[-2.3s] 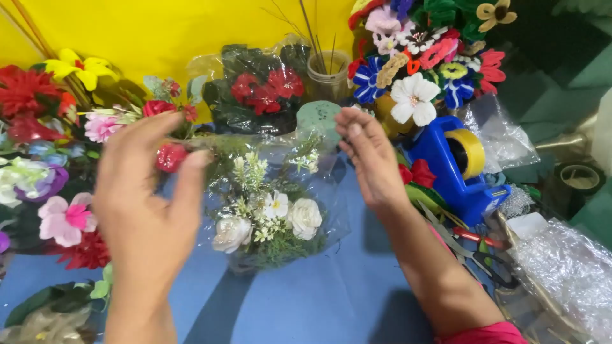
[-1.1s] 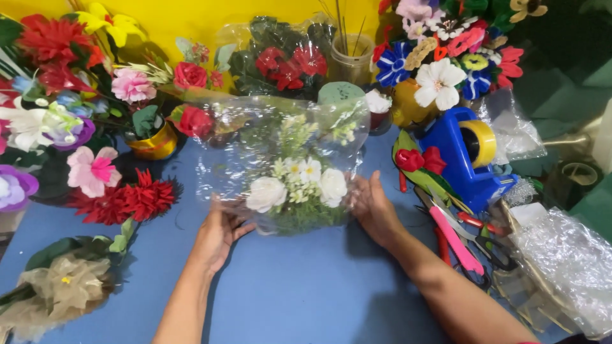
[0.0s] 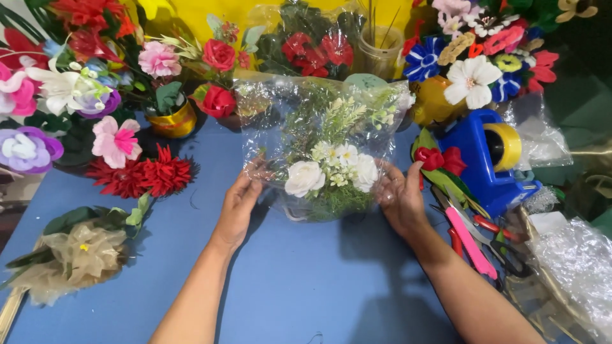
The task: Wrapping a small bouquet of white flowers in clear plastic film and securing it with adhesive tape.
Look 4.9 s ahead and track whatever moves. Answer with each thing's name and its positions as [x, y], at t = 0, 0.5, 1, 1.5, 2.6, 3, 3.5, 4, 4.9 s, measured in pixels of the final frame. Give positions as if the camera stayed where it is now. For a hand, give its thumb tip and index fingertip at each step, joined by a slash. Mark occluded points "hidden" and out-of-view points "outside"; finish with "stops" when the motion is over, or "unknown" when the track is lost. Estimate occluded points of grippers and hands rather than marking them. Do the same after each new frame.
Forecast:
left hand: [261, 179]/[270, 168] [273, 174]/[257, 148] [270, 168]/[265, 155] [254, 136]/[249, 118] [237, 125]/[240, 112] [246, 95]/[231, 56] [239, 110]/[244, 109] [236, 121]/[242, 111] [251, 125]/[257, 138]
right hand: [424, 163]/[376, 162] [424, 164]/[378, 162] [422, 164]/[376, 163] [422, 162]/[376, 163] [419, 164]/[375, 164] [419, 164]/[375, 164] [419, 163]/[375, 165] [423, 143]/[407, 137] [405, 79]/[400, 81]

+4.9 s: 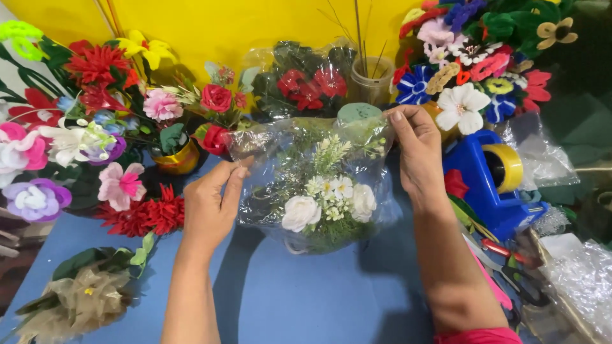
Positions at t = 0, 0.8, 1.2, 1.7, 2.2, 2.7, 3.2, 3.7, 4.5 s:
white flower bouquet in clear plastic film: [318, 182] [315, 180] [316, 180] [318, 180] [317, 179] [316, 180] [314, 195] [310, 188] [313, 186]
left hand: [245, 167]/[252, 178] [242, 201]/[235, 166] [250, 198]/[246, 176] [247, 182]/[249, 179] [245, 179]/[248, 181] [242, 179]/[247, 180] [239, 183]/[246, 191] [237, 180]/[242, 186] [245, 192]/[247, 189]
right hand: [394, 112]/[390, 113] [405, 104]/[397, 106] [396, 109]/[394, 106] [395, 118]/[394, 112] [398, 117]/[398, 110] [390, 133]/[394, 118] [235, 178]/[184, 119] [248, 189]/[189, 144] [247, 168]/[212, 154]

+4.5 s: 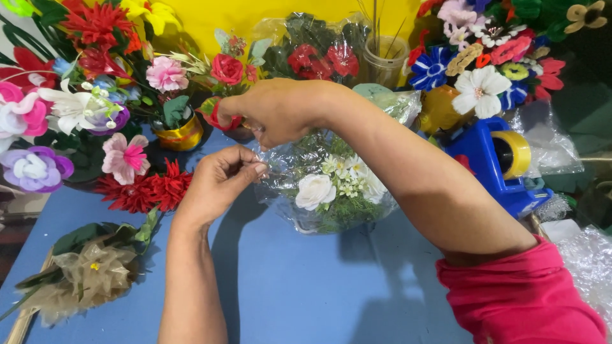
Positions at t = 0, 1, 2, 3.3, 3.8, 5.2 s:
right hand: [266, 143]/[229, 126] [266, 145]/[239, 133] [268, 146]/[250, 139] [270, 145]/[250, 133] [272, 142]/[254, 138] [272, 136]/[250, 115]

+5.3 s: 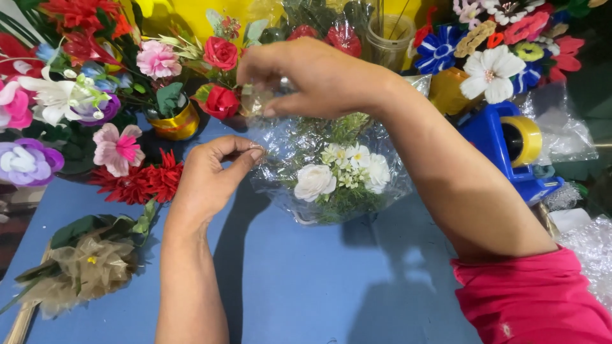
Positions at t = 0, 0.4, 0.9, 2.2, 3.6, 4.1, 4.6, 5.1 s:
right hand: [267, 117]/[246, 86] [349, 132]/[347, 103] [562, 157]/[562, 161] [562, 170]/[556, 171] [553, 183]/[552, 178] stops

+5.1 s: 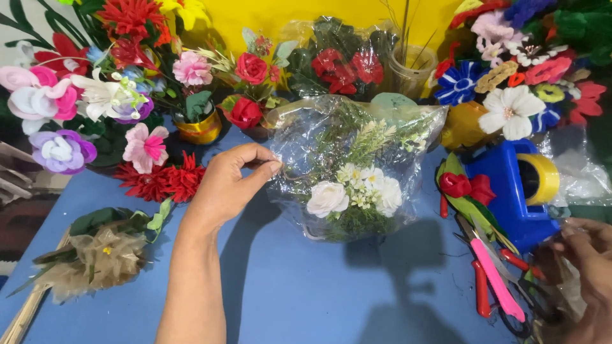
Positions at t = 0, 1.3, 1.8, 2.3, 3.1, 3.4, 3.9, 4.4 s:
right hand: [568, 228]/[571, 220] [566, 229]/[569, 222] [568, 224]/[566, 222] [567, 227]/[569, 223] [566, 230]/[569, 221] [576, 226]/[572, 220] [564, 234]/[574, 217] [585, 215]/[596, 199]

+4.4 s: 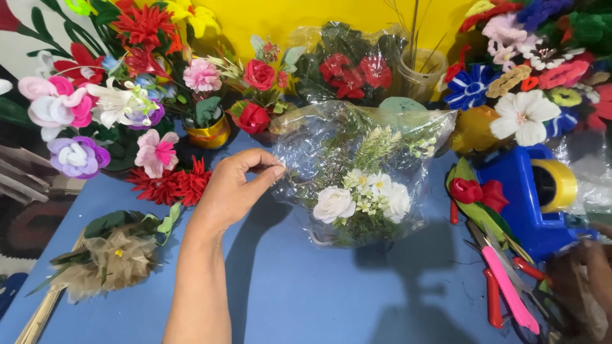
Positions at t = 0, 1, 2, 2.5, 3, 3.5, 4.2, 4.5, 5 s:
piece of clear adhesive tape: [585, 238] [553, 219] [359, 189] [276, 172] [272, 173] [278, 177] [274, 172] [277, 175] [270, 176]
left hand: [280, 171]/[281, 169] [278, 169]/[278, 175] [281, 168]/[280, 173] [277, 169]/[280, 176] [271, 166]/[280, 176] [277, 177]/[287, 172] [272, 169]/[280, 176] [269, 169]/[281, 175] [264, 174]/[279, 179]
right hand: [602, 223]/outside [448, 278]/[440, 263] [373, 194]/[362, 188] [285, 177]/[257, 149] [275, 172]/[260, 141] [283, 171]/[267, 145] [294, 170]/[275, 141] [287, 163]/[259, 143] [274, 159]/[275, 163]

